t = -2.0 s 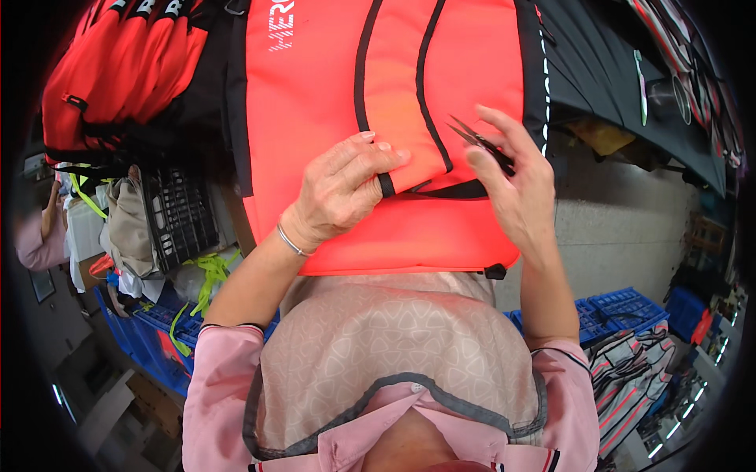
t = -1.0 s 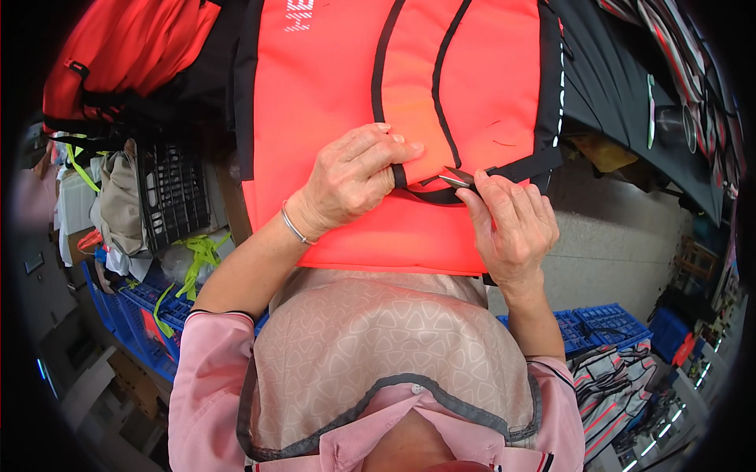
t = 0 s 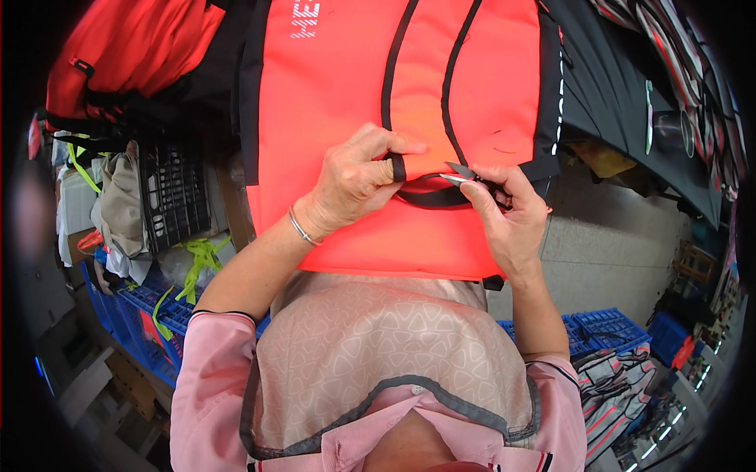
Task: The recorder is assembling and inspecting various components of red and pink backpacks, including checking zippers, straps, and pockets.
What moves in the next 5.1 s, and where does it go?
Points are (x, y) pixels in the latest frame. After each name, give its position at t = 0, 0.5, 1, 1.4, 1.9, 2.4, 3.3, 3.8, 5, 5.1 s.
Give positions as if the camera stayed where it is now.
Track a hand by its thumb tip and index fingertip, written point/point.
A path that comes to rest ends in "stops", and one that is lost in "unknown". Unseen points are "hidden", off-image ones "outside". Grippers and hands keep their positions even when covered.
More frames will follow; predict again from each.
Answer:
red HERO backpack: (399, 94) (402, 97) (403, 99) (403, 96) (404, 94) (404, 95) (423, 101) (418, 104) (402, 88) (398, 80)
thread snips with orange cord: (470, 178) (487, 162) (474, 161) (473, 152) (483, 158) (468, 149) (569, 147) (510, 184) (510, 59) (540, 53)
left hand: (406, 172)/(422, 162) (413, 176)/(428, 152) (414, 176)/(429, 151) (419, 178)/(429, 154) (424, 168)/(430, 147) (427, 172)/(431, 150) (450, 192)/(450, 160) (450, 190)/(450, 166) (411, 195)/(444, 178) (416, 184)/(439, 148)
right hand: (465, 188)/(477, 176) (482, 168)/(492, 161) (470, 170)/(482, 162) (477, 150)/(473, 142) (478, 163)/(489, 158) (464, 157)/(484, 152) (555, 131)/(557, 135) (509, 171)/(519, 139) (480, 53)/(488, 43) (517, 44)/(521, 43)

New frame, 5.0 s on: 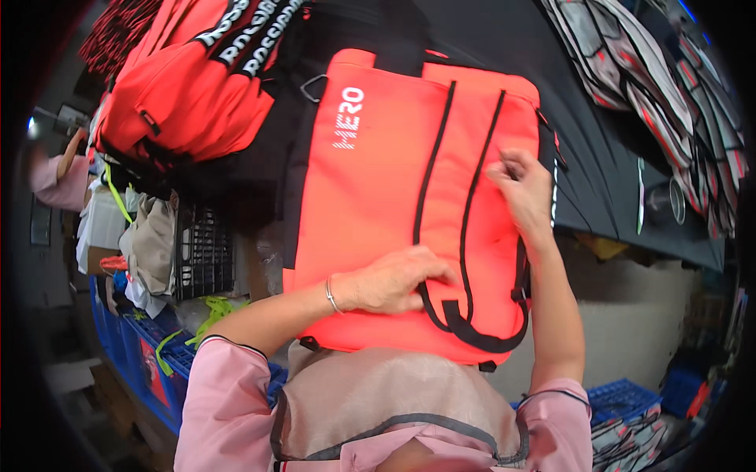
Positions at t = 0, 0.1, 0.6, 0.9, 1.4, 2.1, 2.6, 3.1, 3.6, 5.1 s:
red HERO backpack: (419, 201) (416, 196) (415, 199) (418, 201) (417, 204) (420, 205) (400, 191) (407, 202) (416, 203) (417, 207)
thread snips with orange cord: (512, 169) (536, 162) (459, 35) (451, 38) (435, 43) (435, 35) (419, 79) (519, 110) (457, 168) (463, 211)
left hand: (421, 292)/(449, 280) (426, 285)/(445, 256) (395, 129)/(395, 113) (386, 138)/(382, 132) (390, 153)/(384, 147) (392, 151)/(384, 145) outside/(328, 8) (463, 161)/(462, 113) (435, 237)/(426, 209) (430, 225)/(424, 201)
right hand: (486, 165)/(493, 154) (517, 156)/(520, 153) (443, 46)/(442, 52) (431, 46)/(433, 49) (419, 53)/(425, 55) (420, 41)/(425, 47) (393, 78)/(404, 86) (484, 98)/(490, 100) (442, 182)/(437, 182) (462, 219)/(466, 213)

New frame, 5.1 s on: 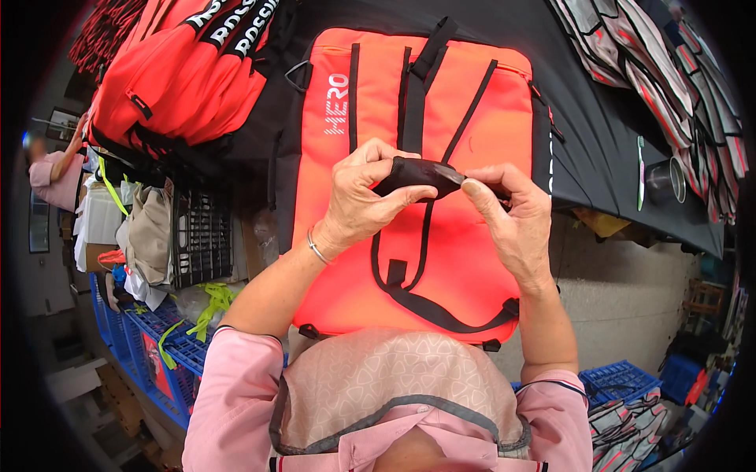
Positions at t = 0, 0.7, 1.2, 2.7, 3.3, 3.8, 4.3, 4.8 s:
red HERO backpack: (416, 177) (407, 201) (407, 193) (415, 188) stops
thread snips with orange cord: (463, 181) (508, 209) (468, 333) (470, 257) (463, 260) (462, 259) (464, 255) (473, 226)
left hand: (429, 195)/(423, 170) (356, 253)/(349, 266) (374, 212)/(364, 230) (396, 243)/(392, 252) (397, 244)/(391, 253) (400, 242)/(394, 250) (407, 242)/(408, 242) (423, 252)/(431, 232)
right hand: (462, 188)/(466, 183) (471, 213)/(486, 187) (459, 339)/(457, 317) (461, 269)/(480, 247) (457, 271)/(475, 251) (457, 267)/(474, 249) (457, 266)/(475, 249) (471, 234)/(473, 229)

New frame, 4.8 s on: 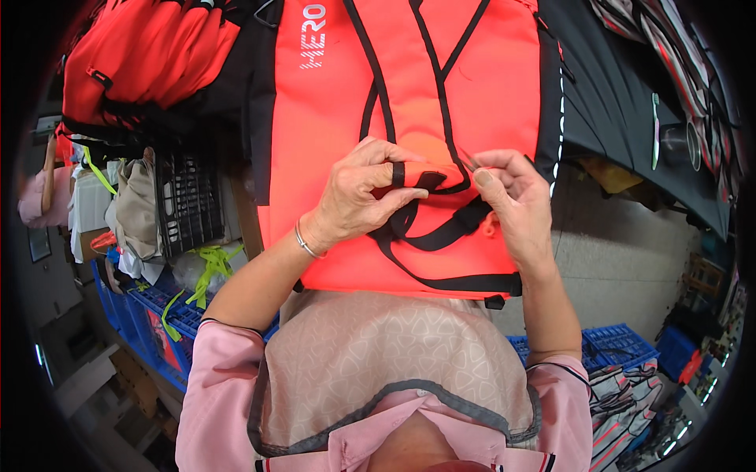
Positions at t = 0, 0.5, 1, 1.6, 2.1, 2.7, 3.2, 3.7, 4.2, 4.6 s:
thread snips with orange cord: (475, 166) (463, 174) (471, 173) (496, 168) (491, 178) (464, 175) (462, 173) (445, 168) (500, 146) (468, 146)
left hand: (418, 196)/(426, 172) (416, 194)/(421, 175) (416, 198)/(414, 182) (418, 189)/(423, 166) (427, 175)/(429, 156) (428, 175)/(432, 156) (430, 171)/(432, 153) stops
right hand: (473, 175)/(476, 170) (461, 185)/(480, 171) (468, 177)/(471, 172) (466, 180)/(473, 148) (468, 183)/(473, 175) (472, 167)/(465, 152) (469, 169)/(469, 147) (457, 155)/(453, 144) (478, 155)/(494, 147) (461, 154)/(481, 147)

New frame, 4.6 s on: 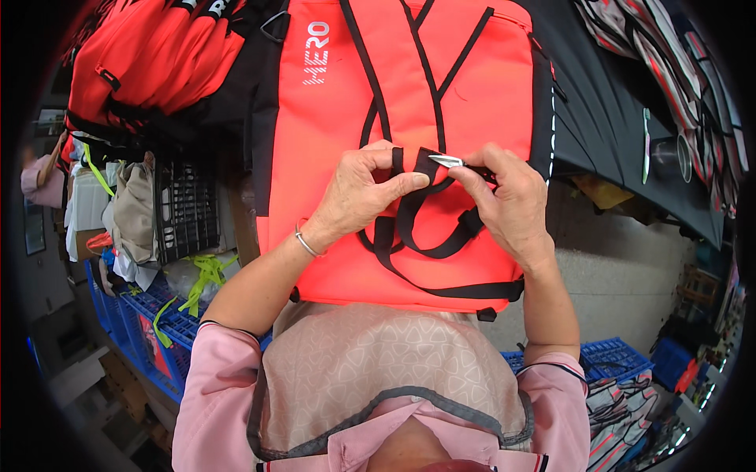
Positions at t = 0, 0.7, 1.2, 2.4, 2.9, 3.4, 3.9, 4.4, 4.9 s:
thread snips with orange cord: (461, 164) (500, 117) (530, 165) (555, 140) (574, 122) (610, 99) stops
green and white toothbrush: (647, 145) (647, 145) (647, 145) (647, 145) (647, 145) (641, 125) (664, 141) (680, 175) (687, 185)
left hand: (423, 183)/(426, 165) (254, 195)/(240, 212) (351, 118)/(361, 78) (381, 279)/(403, 242) (337, 314)/(365, 285) (272, 304)/(303, 288) (411, 83)/(429, 35) (410, 131)/(427, 81) (414, 129)/(429, 80)
right hand: (454, 171)/(474, 165) (485, 118)/(493, 86) (513, 162)/(508, 161) (544, 126)/(549, 126) (563, 113)/(564, 115) (627, 122)/(640, 118) (667, 163)/(666, 161) (687, 184)/(688, 188) (688, 201)/(685, 202)

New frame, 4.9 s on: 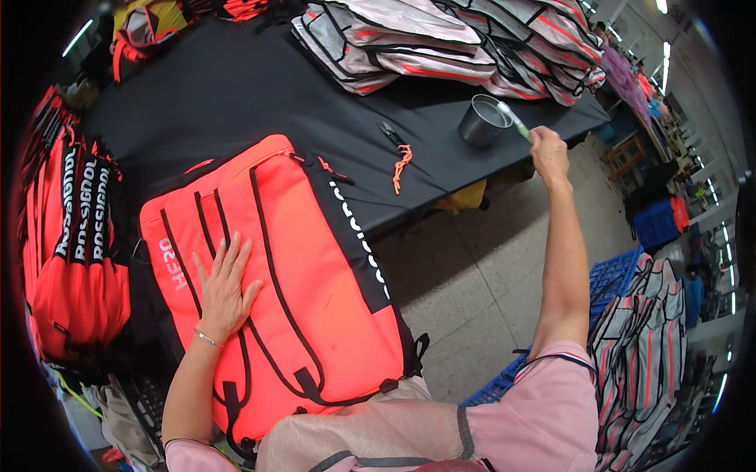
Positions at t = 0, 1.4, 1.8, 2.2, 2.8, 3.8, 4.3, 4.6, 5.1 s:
red HERO backpack: (274, 289) (260, 276) (256, 273) (248, 273) (238, 283) (235, 274) stops
green and white toothbrush: (517, 123) (233, 183) (253, 174) (237, 180) (189, 203) (191, 205) (180, 211) (179, 214) (209, 195)
left hand: (260, 282)/(246, 240) (293, 245)/(263, 202) (294, 245)/(264, 203) (269, 233)/(244, 193) (231, 268)/(208, 235) stops
right hand: (528, 133)/(529, 136) (272, 164)/(280, 160) (292, 151)/(303, 145) (272, 162)/(285, 155) (231, 175)/(237, 169) (230, 181)/(241, 171) (219, 187)/(230, 178) (218, 188)/(231, 181) (245, 167)/(257, 154)

